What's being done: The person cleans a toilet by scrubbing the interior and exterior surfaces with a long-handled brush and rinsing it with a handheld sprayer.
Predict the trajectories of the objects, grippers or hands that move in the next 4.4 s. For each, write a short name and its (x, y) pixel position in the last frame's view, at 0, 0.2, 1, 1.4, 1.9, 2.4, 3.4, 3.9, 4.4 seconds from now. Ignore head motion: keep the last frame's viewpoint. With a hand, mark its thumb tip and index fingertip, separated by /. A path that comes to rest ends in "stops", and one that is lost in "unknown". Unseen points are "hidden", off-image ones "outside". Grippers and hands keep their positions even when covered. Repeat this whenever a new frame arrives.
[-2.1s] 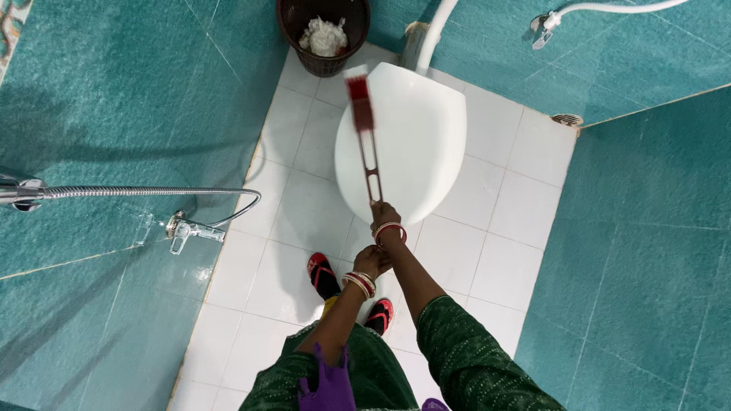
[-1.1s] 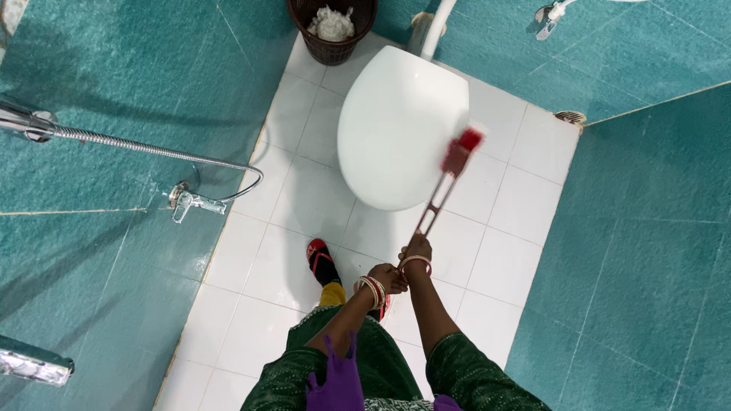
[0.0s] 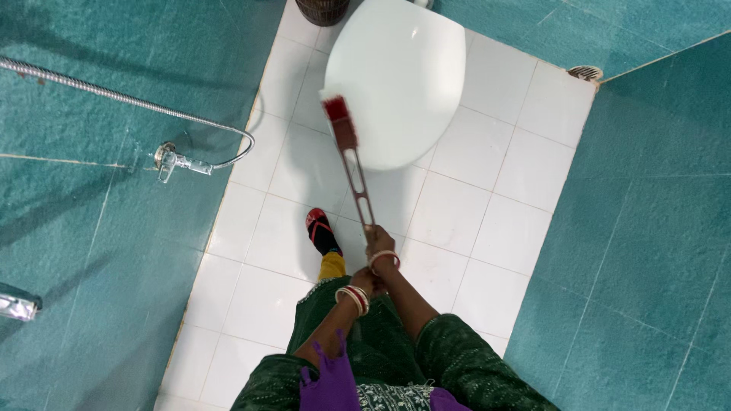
long-handled red toilet brush: (354, 174) (417, 196) (380, 206) (355, 160) (358, 135) (445, 97) (346, 225) (381, 227) (369, 209)
left hand: (380, 266)/(386, 266) (399, 283)/(408, 286) (408, 296)/(418, 302) (407, 263)/(398, 255) (401, 231)/(393, 223) (409, 173)/(415, 179) (324, 318)/(329, 323) (345, 317)/(353, 321) (349, 298)/(364, 308)
right hand: (368, 225)/(366, 233) (403, 242)/(398, 249) (384, 261)/(381, 271) (374, 216)/(373, 222) (374, 187)/(376, 194) (429, 138)/(420, 149) (335, 282)/(329, 286) (362, 283)/(354, 291) (362, 269)/(359, 270)

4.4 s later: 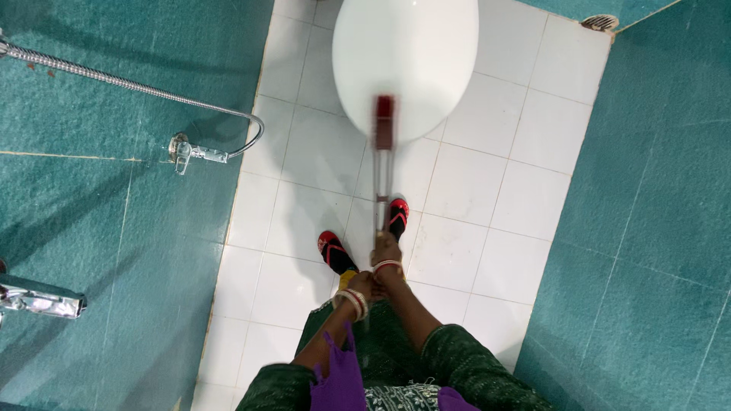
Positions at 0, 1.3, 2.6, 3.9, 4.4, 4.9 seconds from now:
long-handled red toilet brush: (383, 174) (433, 107) (371, 184) (460, 72) (397, 20) (353, 67)
left hand: (371, 263)/(387, 271) (402, 203)/(405, 209) (415, 298)/(411, 295) (447, 166)/(452, 168) (412, 120)/(418, 119) (401, 167)/(407, 165)
right hand: (381, 234)/(378, 235) (419, 158)/(410, 164) (391, 241)/(395, 246) (454, 120)/(447, 134) (404, 73)/(403, 83) (387, 127)/(387, 133)

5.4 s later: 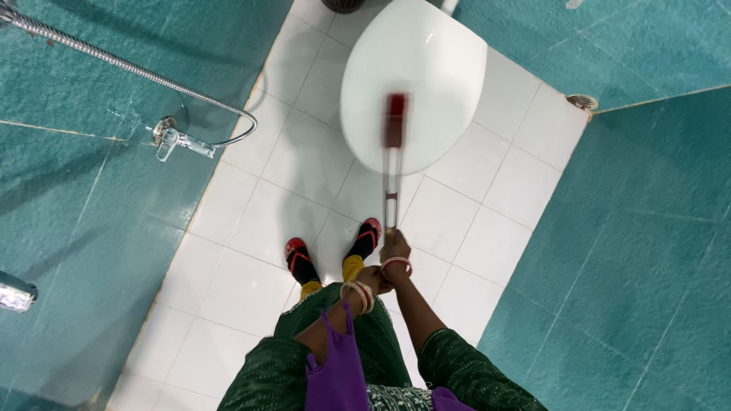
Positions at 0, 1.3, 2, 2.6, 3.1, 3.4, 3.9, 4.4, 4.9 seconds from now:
long-handled red toilet brush: (393, 171) (469, 220) (476, 179) (511, 204) (518, 257) (514, 260) (514, 259) (520, 258) (520, 255)
chrome handheld sprayer with hose: hidden outside outside (346, 106) (367, 145) (375, 142) (374, 176) (404, 174) (379, 162)
left hand: (390, 268)/(394, 269) (274, 129)/(256, 117) outside (335, 148)/(335, 102) (362, 168)/(362, 149) (371, 166)/(371, 145) (367, 198)/(371, 180) (393, 199)/(400, 174) (374, 188)/(376, 167)
right hand: (395, 229)/(388, 236) (457, 273)/(447, 280) (451, 236)/(442, 242) (473, 263)/(462, 267) (477, 306)/(463, 308) (474, 309)/(461, 311) (472, 308)/(458, 311) (476, 306)/(461, 310) (476, 304)/(460, 307)

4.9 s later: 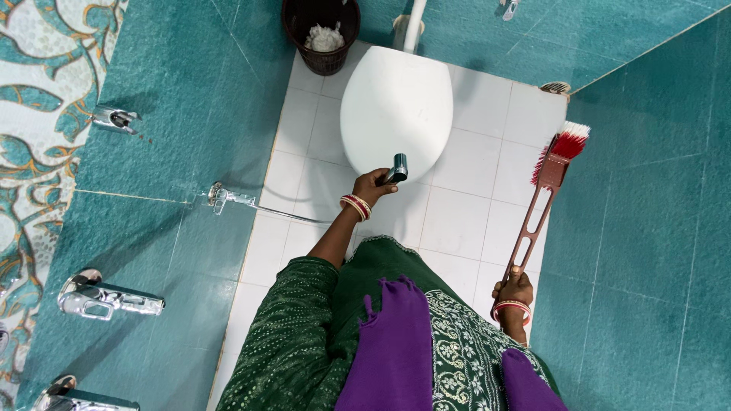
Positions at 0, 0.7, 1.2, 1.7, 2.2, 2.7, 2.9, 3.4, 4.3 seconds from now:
chrome handheld sprayer with hose: (396, 172) (379, 178) (382, 181) (406, 183) (404, 194) (370, 178) (364, 178) (380, 193) (364, 201)
left hand: (398, 190)/(394, 174) (382, 194)/(377, 181) (382, 199)/(378, 185) (403, 201)/(403, 184) (401, 211)/(401, 196) (372, 196)/(370, 182) (367, 195)/(364, 181) (380, 210)/(380, 195) (365, 219)/(363, 206)

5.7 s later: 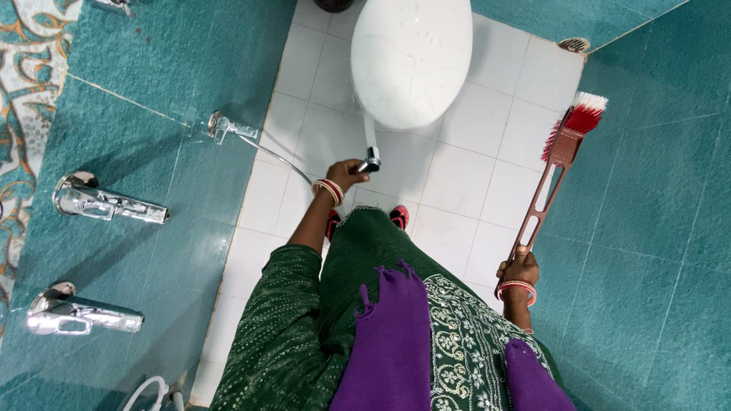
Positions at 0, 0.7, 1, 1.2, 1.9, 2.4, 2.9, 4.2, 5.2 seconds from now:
long-handled red toilet brush: (549, 187) (549, 191) (550, 195) (551, 198) (558, 202) (558, 200) (559, 200) (555, 193) (559, 198)
chrome handheld sprayer with hose: (370, 162) (381, 148) (394, 121) (400, 120) (422, 134) (419, 154) (415, 157) (380, 156) (403, 133)
left hand: (368, 179)/(367, 167) (380, 165)/(378, 151) (391, 141)/(390, 126) (397, 140)/(398, 126) (415, 152)/(417, 136) (409, 169)/(412, 159) (405, 172)/(409, 161) (375, 173)/(375, 161) (395, 150)/(397, 134)

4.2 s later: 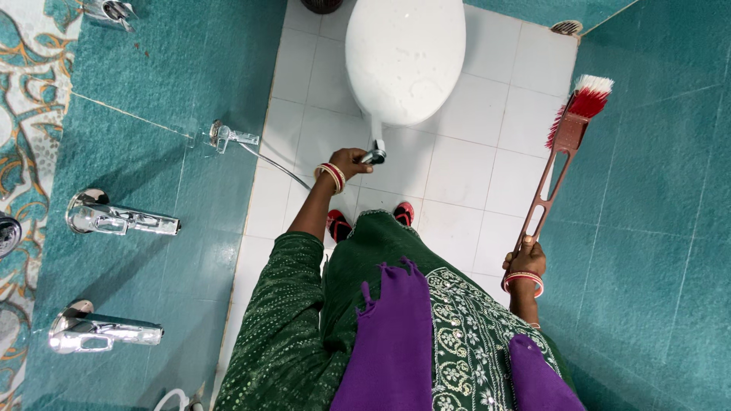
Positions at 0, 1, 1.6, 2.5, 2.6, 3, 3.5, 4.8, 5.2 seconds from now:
chrome handheld sprayer with hose: (375, 155) (396, 130) (414, 152) (377, 166) (376, 166) (378, 167) (367, 141) (384, 106) (400, 137)
left hand: (372, 172)/(370, 161) (389, 147)/(390, 131) (404, 168)/(406, 151) (373, 183)/(372, 172) (373, 181)/(372, 169) (374, 182)/(374, 171) (367, 160)/(366, 148) (383, 129)/(380, 111) (392, 158)/(393, 138)

